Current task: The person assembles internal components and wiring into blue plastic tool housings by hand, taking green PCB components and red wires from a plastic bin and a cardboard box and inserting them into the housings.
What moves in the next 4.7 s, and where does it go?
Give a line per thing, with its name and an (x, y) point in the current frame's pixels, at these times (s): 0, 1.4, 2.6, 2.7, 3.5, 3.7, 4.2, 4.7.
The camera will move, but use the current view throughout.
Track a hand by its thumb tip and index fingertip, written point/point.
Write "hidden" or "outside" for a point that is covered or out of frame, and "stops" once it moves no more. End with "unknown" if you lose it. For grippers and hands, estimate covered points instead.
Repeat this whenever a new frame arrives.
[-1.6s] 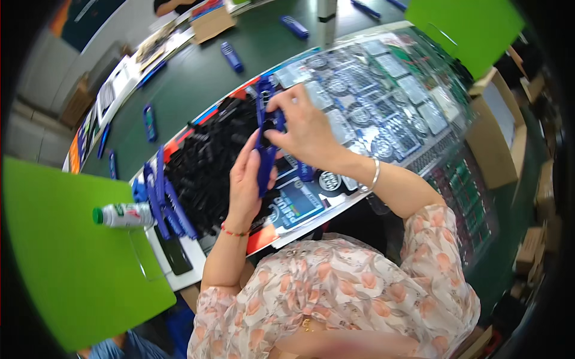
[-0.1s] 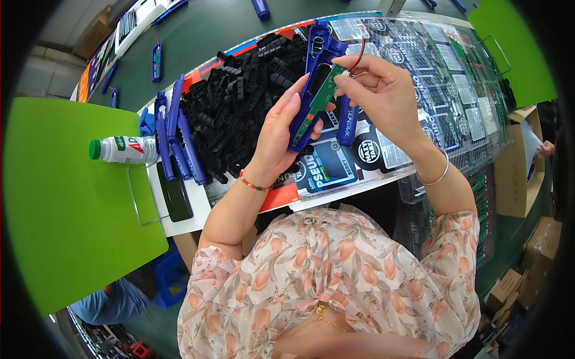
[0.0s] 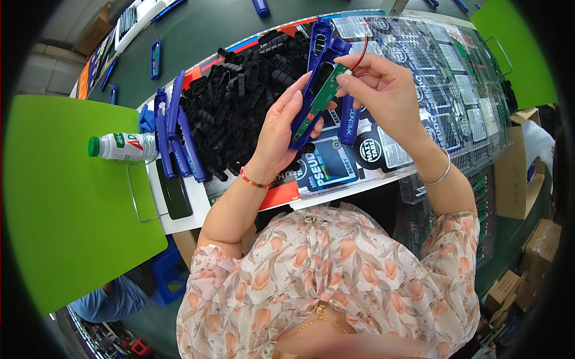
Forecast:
blue plastic housing: (306, 108) (191, 24) (181, 22) stops
blue plastic housing: (261, 6) (261, 6) (286, 62) (304, 73) (331, 88) (335, 78) (322, 85) (315, 85)
green circuit board with red wires: (322, 99) (191, 20) (181, 21) stops
green circuit board with red wires: hidden hidden hidden hidden hidden hidden (438, 45) (453, 16)
black rubber button insert: hidden hidden (313, 73) (313, 64) (322, 76) (310, 78) (304, 81) (305, 77)
left hand: (297, 88)/(312, 72) (189, 25)/(186, 21) (270, 63)/(281, 46) (283, 76)/(295, 59) (299, 96)/(305, 74) (292, 94)/(293, 68) (287, 95)/(291, 74) (286, 93)/(291, 72)
right hand: (343, 77)/(337, 62) (298, 102)/(298, 97) (330, 72)/(327, 61) (326, 68)/(323, 57) (328, 79)/(339, 35) (337, 69)/(347, 26) (433, 48)/(438, 43) (444, 21)/(449, 17)

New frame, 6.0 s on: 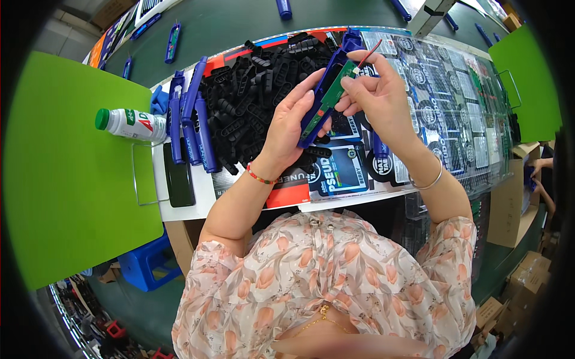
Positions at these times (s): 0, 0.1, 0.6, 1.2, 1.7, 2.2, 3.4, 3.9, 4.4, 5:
blue plastic housing: (321, 101) (323, 101) (335, 78) (226, 11) (175, 32) stops
blue plastic housing: (284, 8) (284, 8) (284, 8) (284, 8) outside (371, 30) (411, 91) (390, 85) (366, 96) (346, 98)
green circuit board with red wires: (331, 97) (332, 96) (338, 72) (225, 6) (175, 31) stops
green circuit board with red wires: hidden hidden hidden hidden hidden hidden hidden (481, 82) (450, 77) (365, 95)
black rubber button insert: hidden hidden hidden hidden (332, 97) (351, 32) (335, 78) (327, 81) (345, 84) (337, 77)
left hand: (312, 92)/(323, 73) (318, 94)/(325, 74) (322, 94)/(320, 67) (219, 18)/(218, 12) (258, 9)/outside (311, 47)/(314, 32) (327, 91)/(324, 68) (320, 94)/(317, 72) (327, 90)/(335, 73) (321, 89)/(328, 67)
right hand: (345, 79)/(346, 63) (345, 81)/(346, 64) (339, 77)/(364, 36) (316, 111)/(322, 108) (331, 106)/(335, 95) (355, 34)/(357, 26) (466, 64)/(465, 64) (486, 82)/(488, 75) (412, 62)/(416, 41) (353, 89)/(362, 66)

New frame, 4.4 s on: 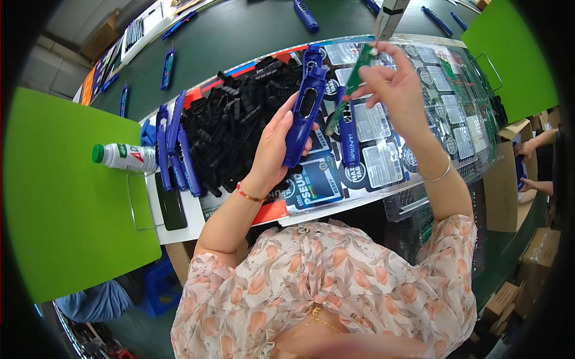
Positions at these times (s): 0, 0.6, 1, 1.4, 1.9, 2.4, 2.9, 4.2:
blue plastic housing: (304, 117) (281, 123) (285, 121) (284, 106) (220, 35) (235, 19) (178, 69) (178, 69)
blue plastic housing: (305, 15) (305, 15) (305, 15) (305, 15) (305, 15) (305, 15) (292, 4) (380, 101)
green circuit board with red wires: (352, 85) (290, 119) (287, 113) (287, 99) (220, 31) (205, 43) (178, 68) (178, 68)
black rubber button insert: hidden hidden hidden hidden hidden hidden (343, 56) (330, 90)
left hand: (290, 111)/(298, 93) (282, 112)/(290, 89) (285, 112)/(291, 89) (295, 116)/(289, 88) (219, 39)/(217, 29) (232, 28)/(224, 22) (274, 18)/(275, 13) (319, 106)/(319, 82)
right hand: (365, 69)/(370, 46) (309, 108)/(316, 83) (306, 105)/(308, 84) (297, 101)/(318, 58) (305, 108)/(302, 105) (295, 124)/(291, 115) (346, 54)/(344, 43) (440, 56)/(439, 56)

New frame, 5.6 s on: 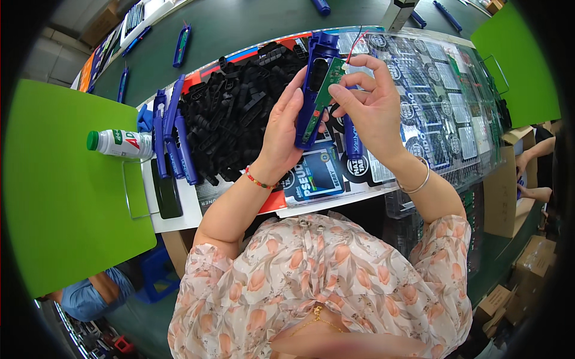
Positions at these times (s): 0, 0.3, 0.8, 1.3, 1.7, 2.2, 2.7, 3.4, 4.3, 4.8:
blue plastic housing: (311, 97) (308, 97) (306, 98) (305, 100) (307, 106) (308, 87) (281, 47) (255, 6) (215, 20) (192, 32)
blue plastic housing: (320, 5) (320, 5) (320, 5) (320, 5) (320, 5) (320, 5) (320, 5) (320, 5) (320, 5) outside
green circuit board with red wires: (324, 95) (319, 93) (316, 95) (315, 96) (312, 99) (310, 77) (282, 37) (261, 7) (215, 14) (192, 31)
blue plastic housing: (324, 58) (324, 58) (324, 58) (324, 58) (324, 58) (324, 58) (324, 58) (324, 58) (310, 57) (329, 80)
left hand: (298, 88)/(309, 69) (299, 88)/(308, 69) (296, 86)/(306, 67) (297, 88)/(307, 70) (300, 91)/(311, 73) (314, 95)/(306, 68) (282, 72)/(275, 44) (269, 58)/(269, 34) (211, 30)/(207, 28) (248, 20)/(239, 5)
right hand: (333, 87)/(347, 61) (330, 84)/(341, 57) (327, 87)/(337, 59) (327, 86)/(334, 61) (323, 88)/(329, 65) (331, 83)/(351, 44) (330, 72)/(327, 58) (284, 33)/(288, 35) (302, 90)/(301, 85) (324, 75)/(323, 58)

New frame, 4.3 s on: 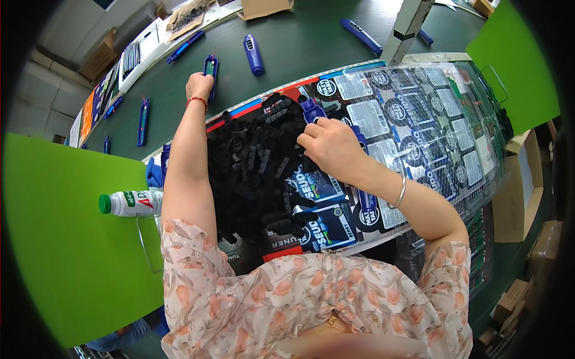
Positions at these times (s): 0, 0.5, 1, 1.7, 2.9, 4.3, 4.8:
blue plastic housing: (210, 76) (189, 106) stops
blue plastic housing: (253, 54) (233, 56) (390, 275) (434, 259) (378, 203) (357, 218) (244, 104)
green circuit board with red wires: (209, 70) (189, 105) stops
green circuit board with red wires: hidden hidden hidden hidden (450, 163) (359, 204) (240, 86)
black rubber button insert: hidden (330, 126) (329, 119) (356, 154) (343, 153) hidden hidden
blue plastic housing: (315, 119) (340, 159) stops
left hand: (207, 77)/(203, 73) (244, 64)/(232, 49) (301, 129)/(307, 106) (334, 163)/(336, 140) (328, 165)/(334, 143) (339, 175)/(337, 144) (235, 82)/(231, 66)
right hand: (309, 148)/(307, 143) (330, 136)/(328, 119) (336, 116)/(339, 100) (358, 154)/(364, 126) (427, 107)/(426, 82) (356, 163)/(356, 136) (350, 131)/(347, 118)

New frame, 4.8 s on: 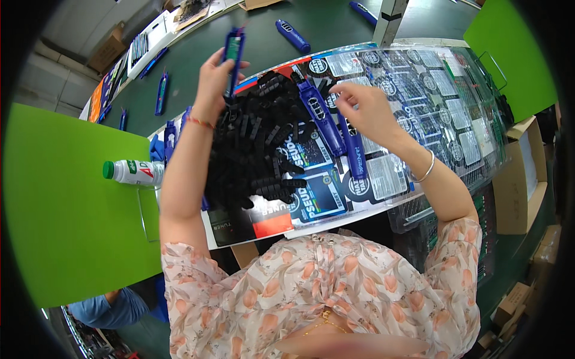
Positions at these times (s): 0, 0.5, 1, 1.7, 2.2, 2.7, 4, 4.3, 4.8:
blue plastic housing: (233, 61) (230, 41) (207, 61) stops
blue plastic housing: (293, 36) (293, 36) (265, 24) (336, 127) (349, 136) (362, 132) (326, 151) (326, 149) (330, 148)
green circuit board with red wires: (233, 52) (230, 39) (208, 60) stops
green circuit board with red wires: hidden hidden hidden hidden hidden hidden (337, 143) (335, 139) (332, 130)
black rubber button insert: hidden hidden (315, 101) (328, 98) (332, 113) (331, 113) (333, 118) (333, 118) hidden
left hand: (235, 59)/(233, 47) (223, 51)/(222, 49) (278, 39)/(268, 27) (307, 106)/(316, 88) (329, 132)/(321, 106) (326, 129)/(324, 108) (314, 131)/(323, 110) (315, 131)/(323, 109) (331, 141)/(327, 115)
right hand: (338, 99)/(335, 88) (299, 119)/(298, 115) (320, 101)/(317, 92) (335, 92)/(336, 84) (340, 111)/(343, 79) (441, 58)/(441, 57) (352, 128)/(346, 110) (349, 122)/(342, 110) (341, 127)/(341, 108)

